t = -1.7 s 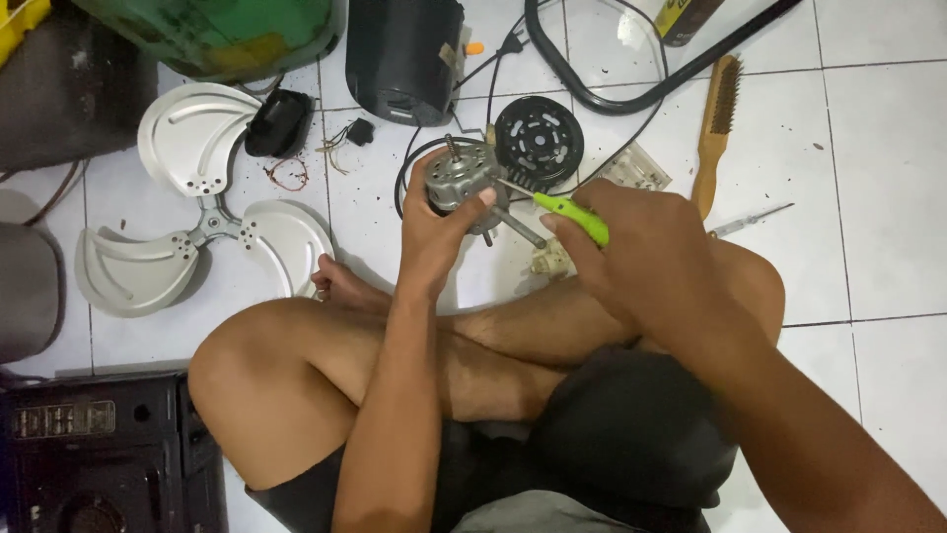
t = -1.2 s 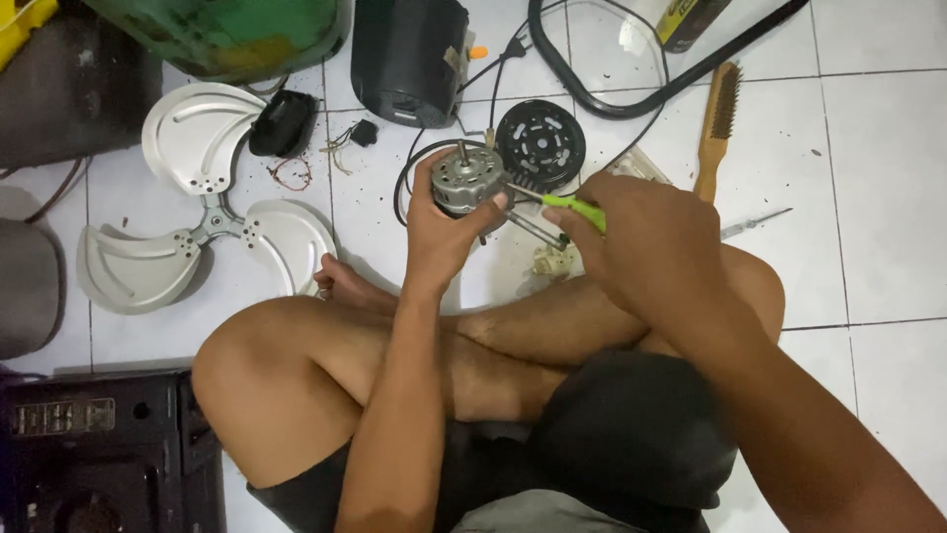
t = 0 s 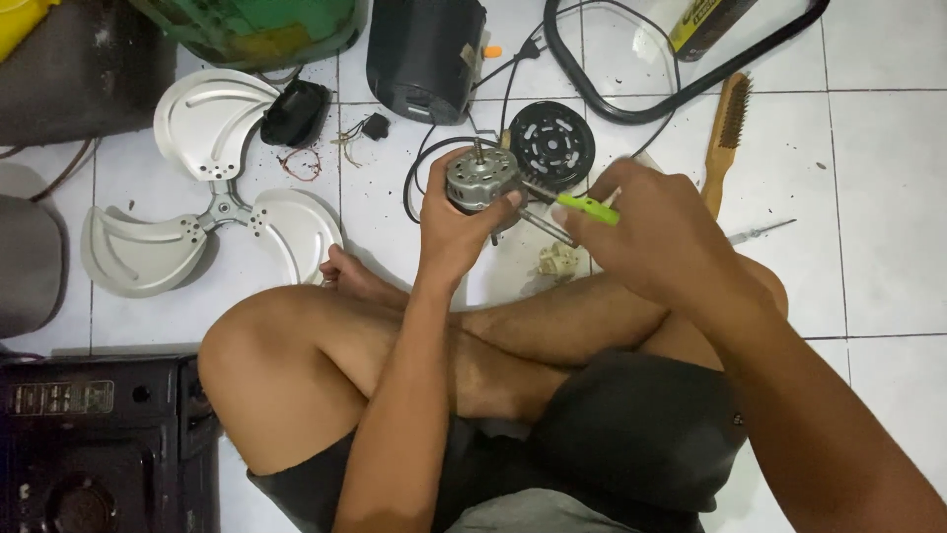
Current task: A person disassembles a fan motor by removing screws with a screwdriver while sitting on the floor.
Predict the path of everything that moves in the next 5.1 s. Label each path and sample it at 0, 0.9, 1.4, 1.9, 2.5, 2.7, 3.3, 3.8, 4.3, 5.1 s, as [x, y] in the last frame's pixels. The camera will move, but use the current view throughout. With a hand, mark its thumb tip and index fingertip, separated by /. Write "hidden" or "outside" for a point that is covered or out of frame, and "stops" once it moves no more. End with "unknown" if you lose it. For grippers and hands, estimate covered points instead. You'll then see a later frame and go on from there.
green-handled screwdriver: [580, 204] [591, 207] [579, 203] [582, 213] [577, 212] [579, 214] [590, 218] [582, 221] [586, 223] [589, 228]
right hand: [568, 216]/[602, 195] [575, 197]/[600, 208] [583, 187]/[603, 208] [584, 230]/[590, 202] [579, 226]/[583, 204] [582, 207]/[590, 216] [580, 213]/[592, 223] [593, 206]/[602, 231] [575, 224]/[588, 215] [582, 225]/[587, 217]

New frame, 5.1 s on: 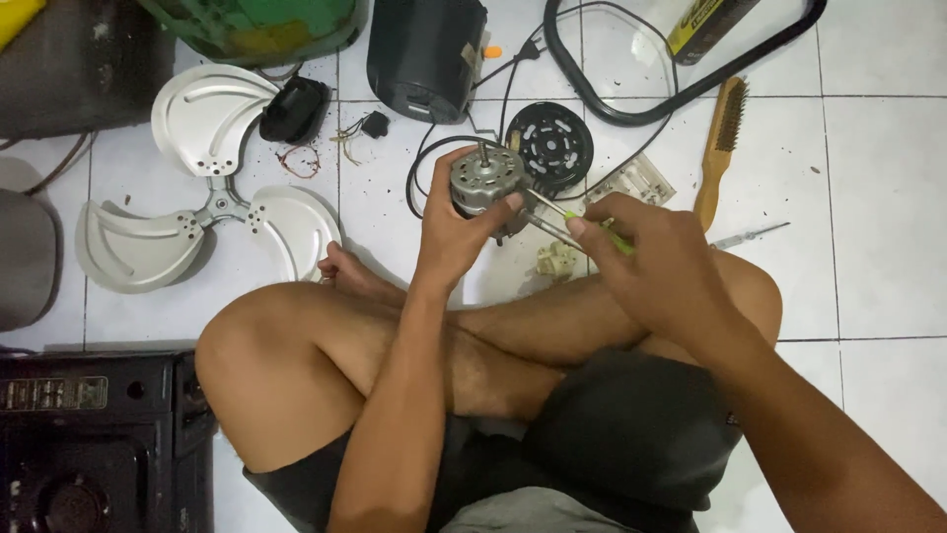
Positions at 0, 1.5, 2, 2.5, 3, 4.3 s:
silver fan motor: [487, 181] [482, 180] [463, 183] [462, 187] [471, 189] [480, 196]
green-handled screwdriver: [589, 227] [590, 230] [583, 250] [565, 253] [641, 225] [689, 215]
metal rod with mounting bracket: [549, 228] [547, 221] [543, 242] [532, 245] [548, 241] [548, 241]
left hand: [526, 200]/[479, 149] [469, 158]/[458, 137] [424, 147]/[438, 148] [428, 149]/[440, 149] [436, 154]/[440, 155] [456, 154]/[463, 165]
right hand: [582, 224]/[587, 216] [576, 240]/[588, 224] [569, 266]/[580, 248] [556, 264]/[568, 247] [641, 234]/[638, 217] [610, 204]/[628, 209]

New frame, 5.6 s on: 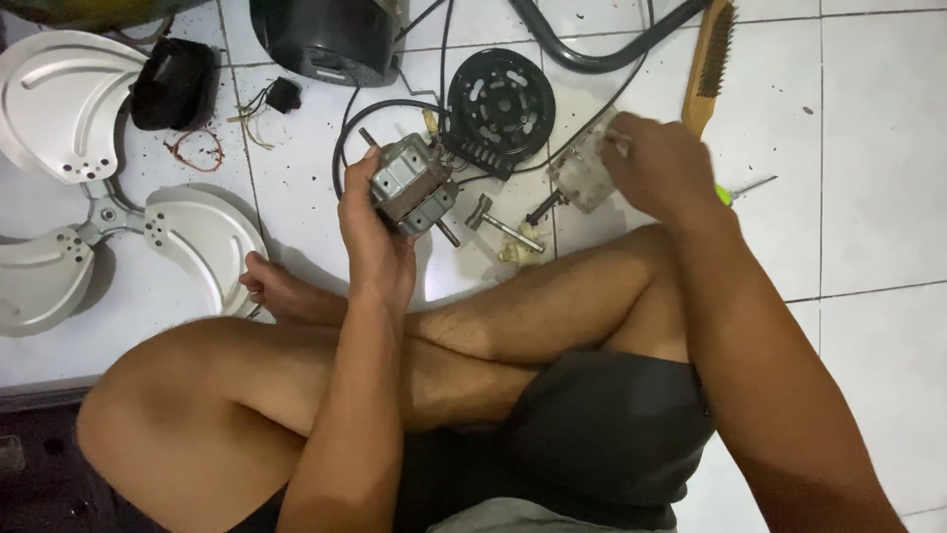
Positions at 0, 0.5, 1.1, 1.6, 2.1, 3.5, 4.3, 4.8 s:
silver fan motor: [410, 185] [412, 184] [408, 184] [402, 177] [407, 170] [417, 165] [422, 167] [423, 172]
green-handled screwdriver: [716, 191] [700, 170] [706, 194] [598, 213] [598, 266] [561, 279] [545, 191] [535, 136]
metal rod with mounting bracket: [503, 227] [503, 227] [503, 227] [481, 220] [478, 206] [457, 211] [460, 216] [483, 216]
left hand: [371, 144]/[388, 144] [369, 138]/[392, 146] [360, 130]/[388, 144] [348, 121]/[384, 135] [390, 136]/[386, 122] [451, 191]/[407, 122] [444, 188]/[406, 119] [445, 199]/[416, 122]
right hand: [607, 149]/[610, 136] [601, 162]/[591, 144] [592, 149]/[598, 143] [495, 240]/[498, 226] [507, 219]/[513, 218] [446, 223]/[453, 212] [450, 207]/[449, 191] [465, 182]/[466, 159]

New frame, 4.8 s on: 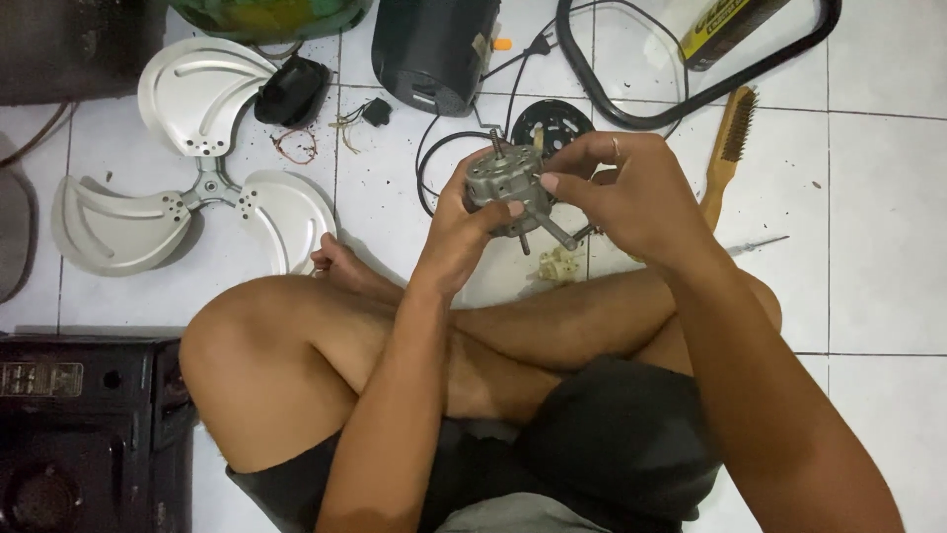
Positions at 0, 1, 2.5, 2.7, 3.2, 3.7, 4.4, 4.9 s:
green-handled screwdriver: [616, 155] [618, 255] [635, 266] [625, 249] [611, 221] [605, 222] [606, 221] [598, 218]
right hand: [554, 186]/[554, 170] [554, 189]/[553, 174] [606, 169]/[592, 213] [590, 246]/[601, 269] [612, 239]/[615, 216] [604, 235]/[610, 215] [607, 232]/[608, 216] [616, 216]/[611, 229]

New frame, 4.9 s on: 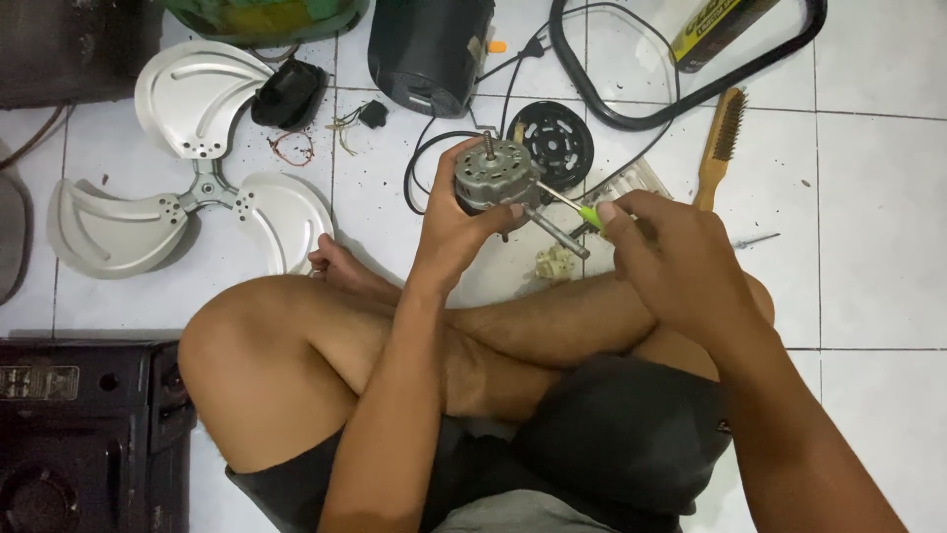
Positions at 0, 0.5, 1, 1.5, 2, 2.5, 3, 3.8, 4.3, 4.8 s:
green-handled screwdriver: [592, 216] [600, 218] [599, 218] [589, 218] [593, 224] [588, 231] [573, 217] [597, 232] [585, 231] [587, 233]
right hand: [609, 214]/[605, 227] [602, 231]/[607, 213] [597, 221]/[614, 219] [582, 229]/[610, 222] [598, 242]/[581, 215] [595, 224]/[573, 204] [615, 288]/[589, 224] [601, 242]/[602, 221] [598, 238]/[601, 231] [600, 229]/[587, 220]

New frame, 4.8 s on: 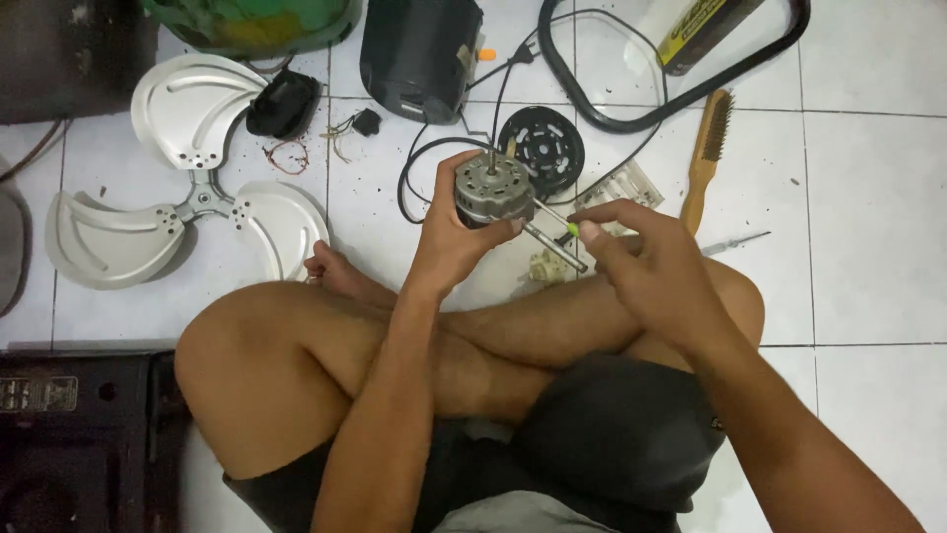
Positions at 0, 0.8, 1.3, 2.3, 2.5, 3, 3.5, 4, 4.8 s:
green-handled screwdriver: [577, 231] [584, 242] [568, 227] [580, 230] [553, 213] [584, 240] [582, 240] [579, 236] [594, 239]
right hand: [590, 227]/[577, 217] [581, 213]/[561, 206] [570, 233]/[562, 218] [573, 238]/[579, 209] [597, 273]/[569, 218] [577, 252]/[587, 231] [584, 228]/[578, 228] [579, 242]/[569, 226] [585, 243]/[562, 224]

